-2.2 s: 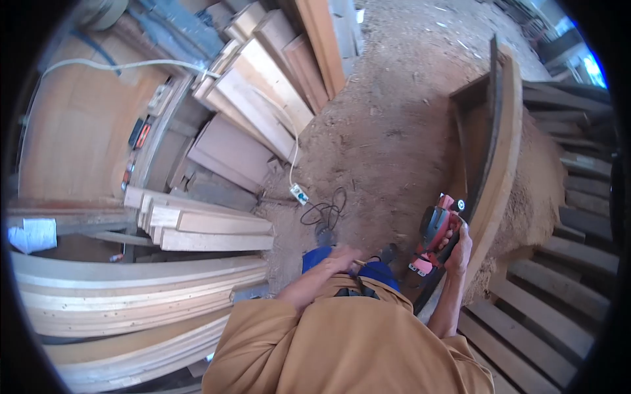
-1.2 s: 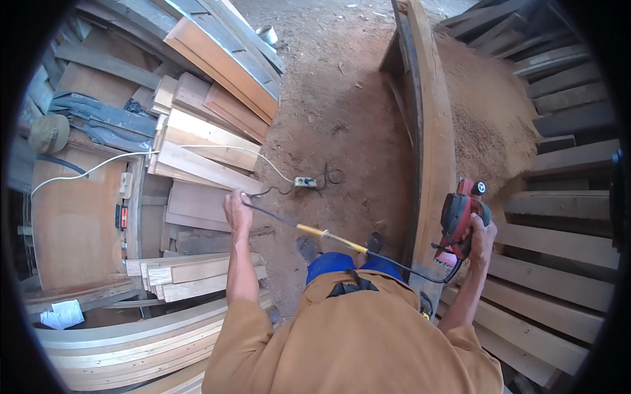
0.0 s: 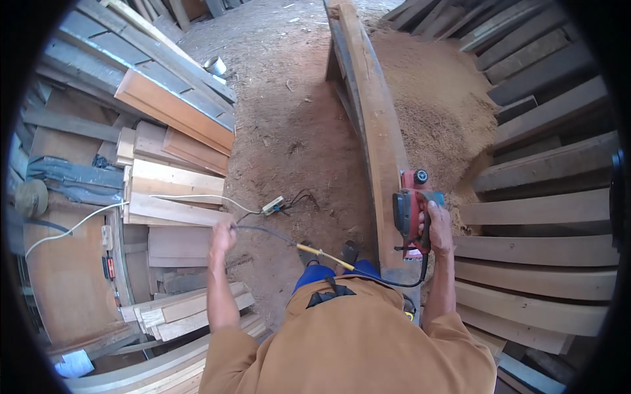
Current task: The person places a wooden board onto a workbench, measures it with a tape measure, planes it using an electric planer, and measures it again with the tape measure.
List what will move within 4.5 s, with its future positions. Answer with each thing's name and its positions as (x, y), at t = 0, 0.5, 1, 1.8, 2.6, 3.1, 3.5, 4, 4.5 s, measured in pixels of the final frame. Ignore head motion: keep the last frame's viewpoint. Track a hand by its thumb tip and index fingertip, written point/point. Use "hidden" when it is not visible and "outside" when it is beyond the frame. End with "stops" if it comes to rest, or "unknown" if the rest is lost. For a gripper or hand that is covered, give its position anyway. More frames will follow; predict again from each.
red electric planer: (414, 212) (400, 211) (398, 209) (393, 148) (394, 158) (377, 73) (389, 113) (382, 103) (375, 75)
black power cord with yellow tape: (310, 249) (282, 248) (272, 269) (310, 239) (321, 230) (343, 204) (339, 203) (341, 214) (336, 181)
white and blue power strip: (273, 206) (273, 206) (272, 214) (270, 220) stops
left hand: (232, 229)/(235, 227) (190, 207)/(198, 203) (95, 206)/(99, 162) (217, 221)/(226, 222) (261, 215)/(269, 218) (269, 208)/(275, 213) (267, 216)/(276, 220) (284, 201)/(291, 206) (270, 215)/(280, 219)
right hand: (431, 203)/(421, 205) (417, 201)/(409, 207) (414, 194)/(407, 201) (401, 140)/(396, 150) (398, 168)/(396, 174) (378, 62)/(377, 77) (394, 110)/(391, 120) (385, 101)/(383, 113) (378, 66)/(376, 75)

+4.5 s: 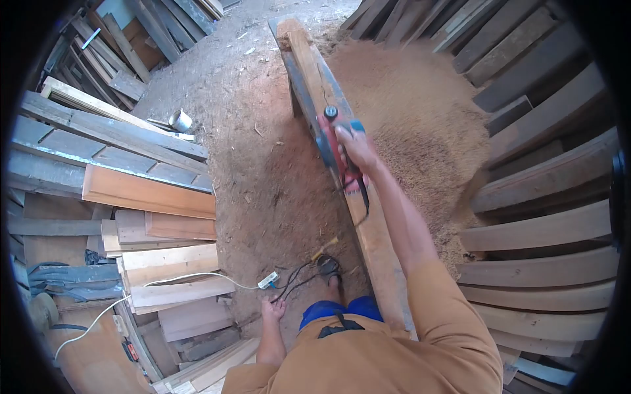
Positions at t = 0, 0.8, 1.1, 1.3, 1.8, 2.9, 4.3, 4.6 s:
red electric planer: (337, 143) (346, 182) (325, 114) (329, 120) (380, 260) (355, 167) (357, 153) (393, 271)
black power cord with yellow tape: (321, 251) (314, 214) stops
left hand: (265, 295)/(275, 295) (384, 315)/(375, 299) (386, 306)/(371, 286) (386, 307)/(372, 287) (360, 319)/(371, 307) (386, 285)/(364, 260) (389, 302)/(375, 280) (388, 319)/(384, 299)
right hand: (339, 130)/(339, 142) (345, 176)/(347, 186) (321, 94)/(323, 109) (327, 101)/(328, 116) (382, 276)/(383, 277) (358, 154)/(360, 170) (356, 141)/(353, 152) (395, 283)/(395, 277)

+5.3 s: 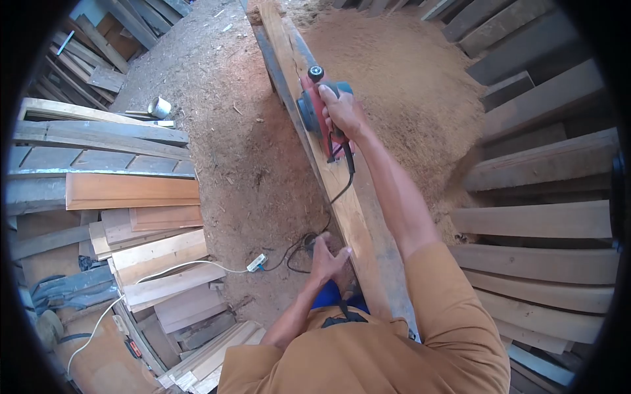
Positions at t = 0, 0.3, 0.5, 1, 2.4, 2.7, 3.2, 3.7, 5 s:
red electric planer: (322, 111) (321, 112) (324, 123) (340, 193) (350, 244) (351, 247) (287, 83) (330, 161) (301, 78)
black power cord with yellow tape: (326, 222) (330, 193) (342, 192) (331, 244) (322, 273) (312, 274) (306, 243) (319, 255) (281, 155)
left hand: (347, 248)/(327, 234) (340, 206)/(324, 186) (351, 187)/(344, 174) (351, 262)/(350, 257) (344, 293)/(337, 283) (350, 304)/(345, 297) (324, 277)/(319, 274) (330, 276)/(325, 270) (369, 283)/(345, 253)
right hand: (323, 88)/(324, 109) (320, 90)/(316, 99) (321, 103)/(317, 112) (338, 191)/(338, 201) (353, 257)/(354, 257) (350, 264)/(354, 259) (279, 63)/(284, 81) (332, 149)/(334, 165) (298, 54)/(299, 72)

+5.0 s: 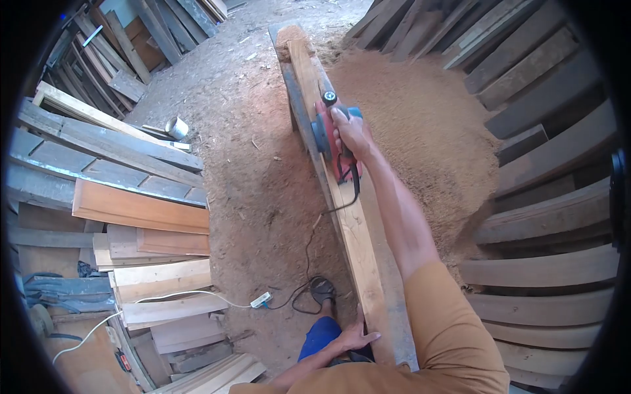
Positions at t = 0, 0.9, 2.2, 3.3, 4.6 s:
red electric planer: (335, 135) (327, 118) (324, 149) (383, 325) (383, 318)
left hand: (379, 334)/(357, 305) (377, 335)/(358, 306) (379, 343)/(365, 322) (370, 374)/(376, 357) (375, 380)/(381, 363)
right hand: (335, 109)/(334, 127) (325, 94)/(325, 108) (318, 127)/(324, 149) (383, 339)/(385, 330) (385, 327)/(386, 318)

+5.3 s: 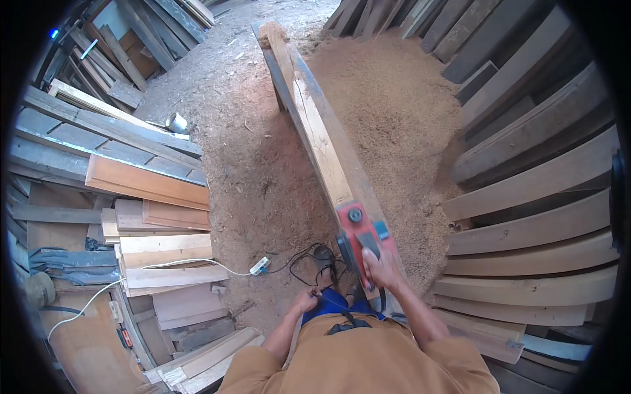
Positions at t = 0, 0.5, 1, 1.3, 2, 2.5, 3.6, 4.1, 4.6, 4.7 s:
red electric planer: (363, 242) (330, 185) (301, 108) (327, 168) (286, 78) (301, 97) (288, 62) (323, 129) (329, 149) (318, 126)
black power cord with yellow tape: (320, 276) (301, 259) (297, 236) stops
left hand: (320, 295)/(319, 295) (298, 254)/(297, 258) (363, 257)/(348, 241) (361, 255)/(357, 249) (349, 226)/(332, 210) (351, 229)/(334, 212) (348, 226)/(334, 211) (355, 235)/(340, 219) (358, 249)/(351, 242) (353, 234)/(344, 225)
right hand: (365, 250)/(366, 257) (329, 189)/(334, 196) (298, 95)/(300, 106) (324, 171)/(328, 175) (281, 66)/(287, 80) (300, 88)/(304, 100) (283, 44)/(286, 57) (322, 130)/(325, 138) (326, 154)/(331, 161) (316, 123)/(321, 134)

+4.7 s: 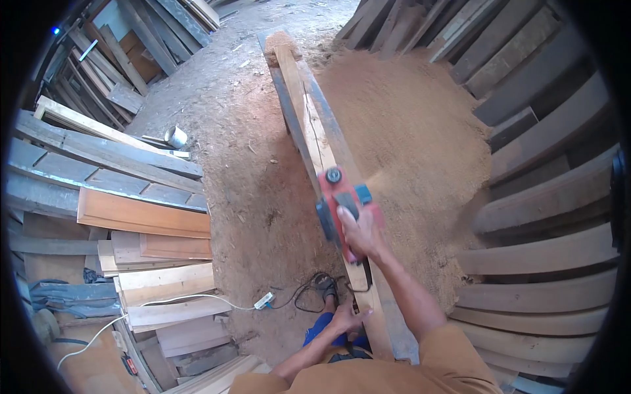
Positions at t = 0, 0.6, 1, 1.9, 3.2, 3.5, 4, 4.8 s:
red electric planer: (343, 208) (302, 103) (341, 223) (307, 141) (314, 169) (292, 107) (329, 183) (338, 200)
black power cord with yellow tape: (311, 290) (311, 290) (311, 290) (311, 290) (311, 290) (311, 290) (311, 290) (340, 291)
left hand: (368, 308)/(359, 294) (369, 313)/(349, 286) (372, 319)/(361, 300) (373, 338)/(367, 317) (358, 299)/(341, 280) (365, 307)/(349, 288) (364, 309)/(352, 287) (340, 307)/(343, 302)
right hand: (341, 209)/(345, 216) (296, 81)/(300, 95) (341, 229)/(342, 234) (301, 119)/(305, 132) (310, 157)/(316, 175) (282, 85)/(287, 100) (326, 172)/(329, 186) (333, 190)/(340, 194)

